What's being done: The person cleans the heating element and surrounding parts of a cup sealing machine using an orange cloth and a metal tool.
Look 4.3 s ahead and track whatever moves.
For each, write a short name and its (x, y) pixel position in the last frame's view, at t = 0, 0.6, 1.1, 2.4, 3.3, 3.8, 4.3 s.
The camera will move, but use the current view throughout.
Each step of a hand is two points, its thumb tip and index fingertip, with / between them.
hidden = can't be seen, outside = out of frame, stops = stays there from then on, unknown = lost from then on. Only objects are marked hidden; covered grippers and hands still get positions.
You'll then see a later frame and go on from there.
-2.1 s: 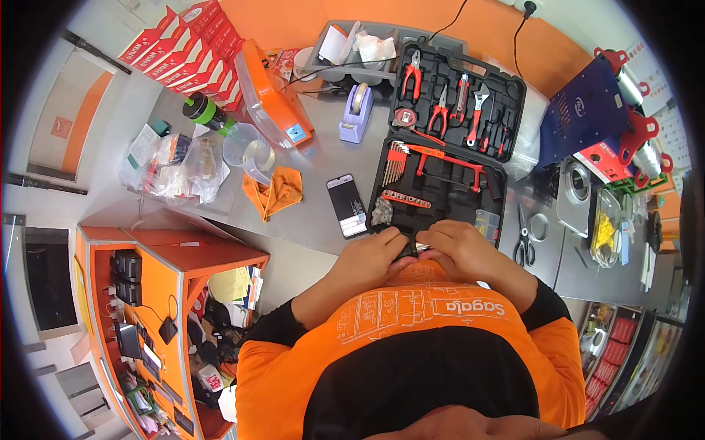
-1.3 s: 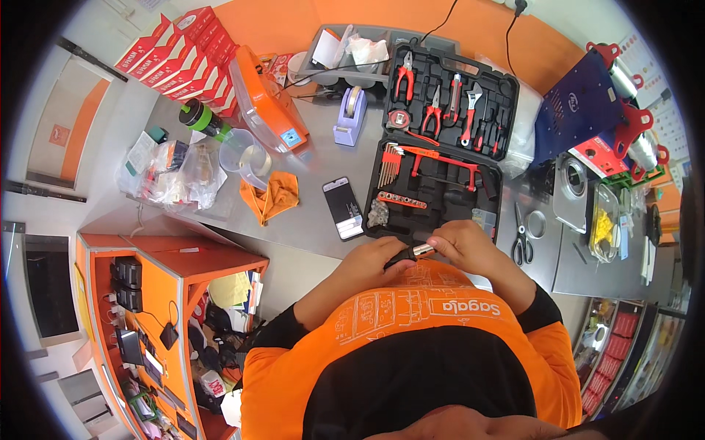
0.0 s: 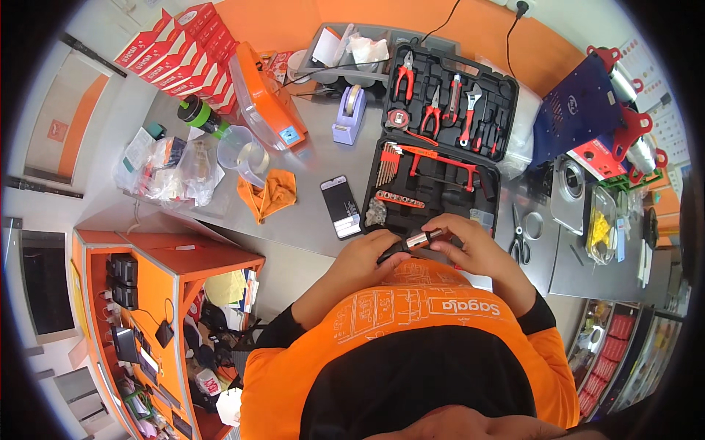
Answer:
red and black bit driver with chrome socket: (416, 241) (408, 250) (413, 231) (437, 192) (435, 191) (447, 195) (447, 195)
left hand: (406, 262)/(399, 246) (399, 265)/(393, 250) (404, 257)/(406, 228) (210, 438)/(253, 371) (187, 428)/(139, 403) (301, 296)/(297, 288) (295, 287)/(302, 290)
right hand: (434, 244)/(429, 230) (418, 244)/(421, 250) (415, 233)/(407, 227) (441, 200)/(438, 188) (441, 199)/(435, 188) (524, 223)/(524, 213) (555, 240)/(549, 240)

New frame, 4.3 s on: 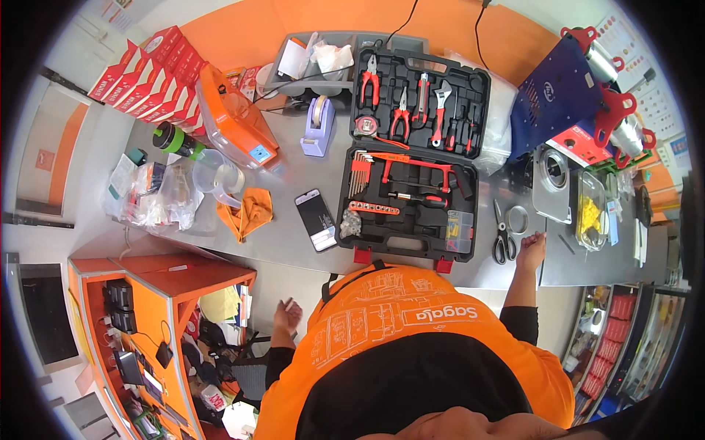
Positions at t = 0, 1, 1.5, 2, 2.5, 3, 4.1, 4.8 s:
larger red and black flathead screwdriver: (453, 130) (453, 130) (453, 130) (453, 130) (453, 130) (459, 131) (532, 260) (596, 198)
left hand: (284, 299)/(291, 301) (334, 278)/(320, 272) (324, 326)/(309, 325) (326, 349)/(312, 349) (311, 323)/(295, 320) (323, 348)/(309, 348) (518, 239)/(516, 239) (521, 229)/(518, 229)
right hand: (543, 232)/(536, 232) (514, 246)/(514, 239) (451, 66)/(448, 55) (466, 90)/(467, 91) (452, 92)/(458, 94) (454, 93)/(457, 95) (531, 273)/(527, 258) (594, 210)/(590, 201)

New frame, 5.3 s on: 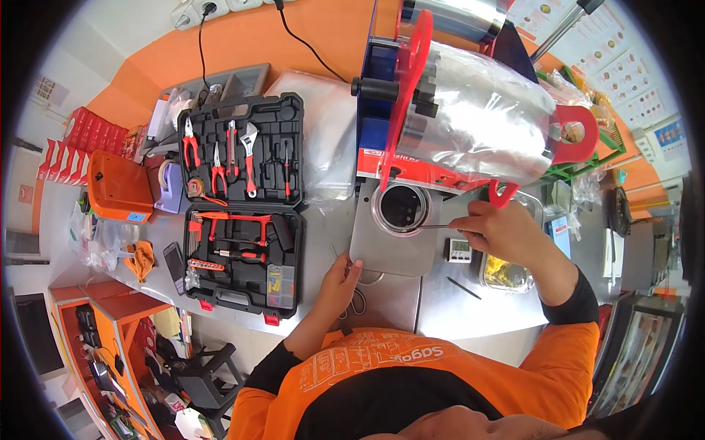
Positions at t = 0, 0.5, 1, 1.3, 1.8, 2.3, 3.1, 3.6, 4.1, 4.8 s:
larger red and black flathead screwdriver: (447, 227) (437, 228) (439, 226) (444, 223) (446, 222) (449, 223) (440, 230) (390, 282) (316, 324) (296, 159)
left hand: (359, 264)/(358, 261) (363, 263)/(364, 266) (364, 264)/(364, 269) (362, 265)/(362, 269) (363, 264)/(362, 267) (362, 265)/(360, 269) (369, 263)/(365, 265) (341, 285)/(341, 264) (264, 315)/(265, 309) (167, 316)/(171, 321)
right hand: (474, 235)/(459, 227) (461, 236)/(448, 224) (460, 234)/(449, 222) (464, 231)/(451, 219) (465, 230)/(452, 217) (469, 233)/(458, 218) (457, 238)/(446, 224) (415, 299)/(404, 284) (333, 344)/(322, 326) (292, 167)/(303, 163)

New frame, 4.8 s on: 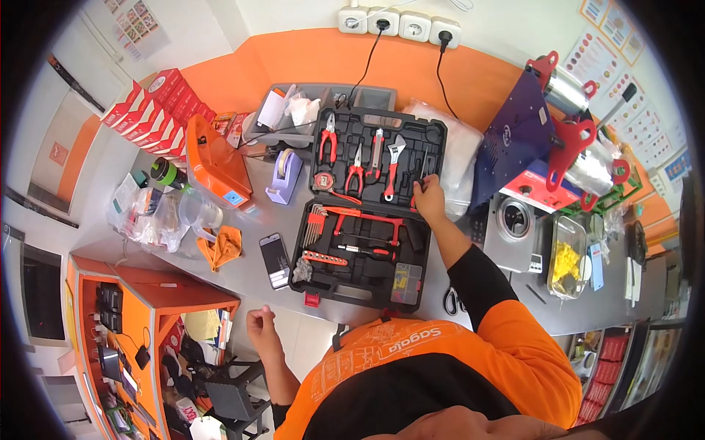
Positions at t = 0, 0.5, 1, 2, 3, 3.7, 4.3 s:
larger red and black flathead screwdriver: (423, 176) (420, 170) (409, 173) (410, 165) (408, 185) (406, 177) (406, 177)
left hand: (265, 307)/(268, 314) (271, 299)/(277, 301) (273, 299)/(279, 300) (280, 301)/(285, 302) (283, 305)/(289, 305) (284, 302)/(288, 301) (309, 285)/(309, 282)
right hand: (417, 183)/(425, 181) (414, 182)/(423, 174) (405, 180)/(413, 172) (401, 183)/(413, 163) (406, 194)/(411, 163) (404, 150)/(415, 151) (404, 180)/(413, 156)

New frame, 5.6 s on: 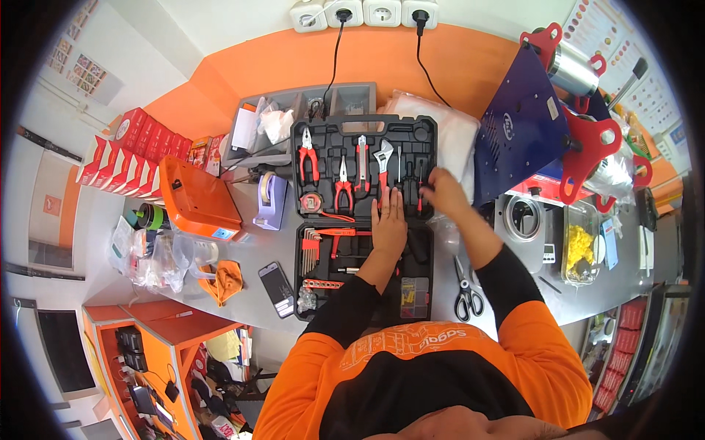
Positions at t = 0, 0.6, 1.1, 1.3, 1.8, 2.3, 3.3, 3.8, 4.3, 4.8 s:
small thin red and black screwdriver: (421, 194) (423, 186) (438, 236) (472, 261) (546, 238) (542, 231) (540, 228) (537, 228) (538, 229) (534, 233)
left hand: (403, 219)/(399, 192) (403, 219)/(400, 192) (407, 231)/(399, 202) (432, 254)/(429, 223) (459, 264)/(452, 242) (464, 274)/(458, 249) (465, 276)/(460, 250) unknown
right hand: (425, 185)/(433, 179) (420, 181)/(427, 186) (441, 215)/(436, 220) (481, 241)/(474, 246) (551, 245)/(549, 240) (554, 238)/(544, 232) (554, 232)/(542, 229) (552, 231)/(539, 230) (554, 235)/(541, 230) (550, 241)/(537, 233)

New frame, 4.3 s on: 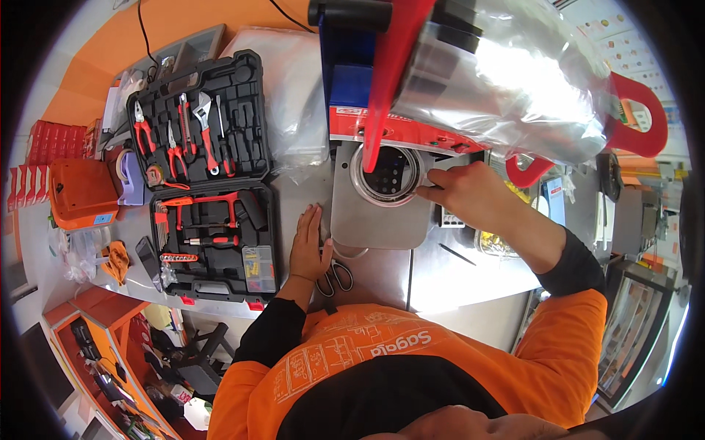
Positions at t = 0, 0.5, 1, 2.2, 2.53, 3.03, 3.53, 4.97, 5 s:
small thin red and black screwdriver: (423, 185) (418, 191) (414, 197) (411, 199) (409, 200) (400, 199) (410, 202) (403, 208) (403, 209)
right hand: (446, 197)/(424, 188) (440, 205)/(417, 193) (434, 213)/(412, 198) (430, 217)/(407, 198) (428, 220)/(403, 198) (417, 219)/(396, 199) (425, 225)/(405, 202) (410, 233)/(405, 212) (410, 233)/(404, 210)

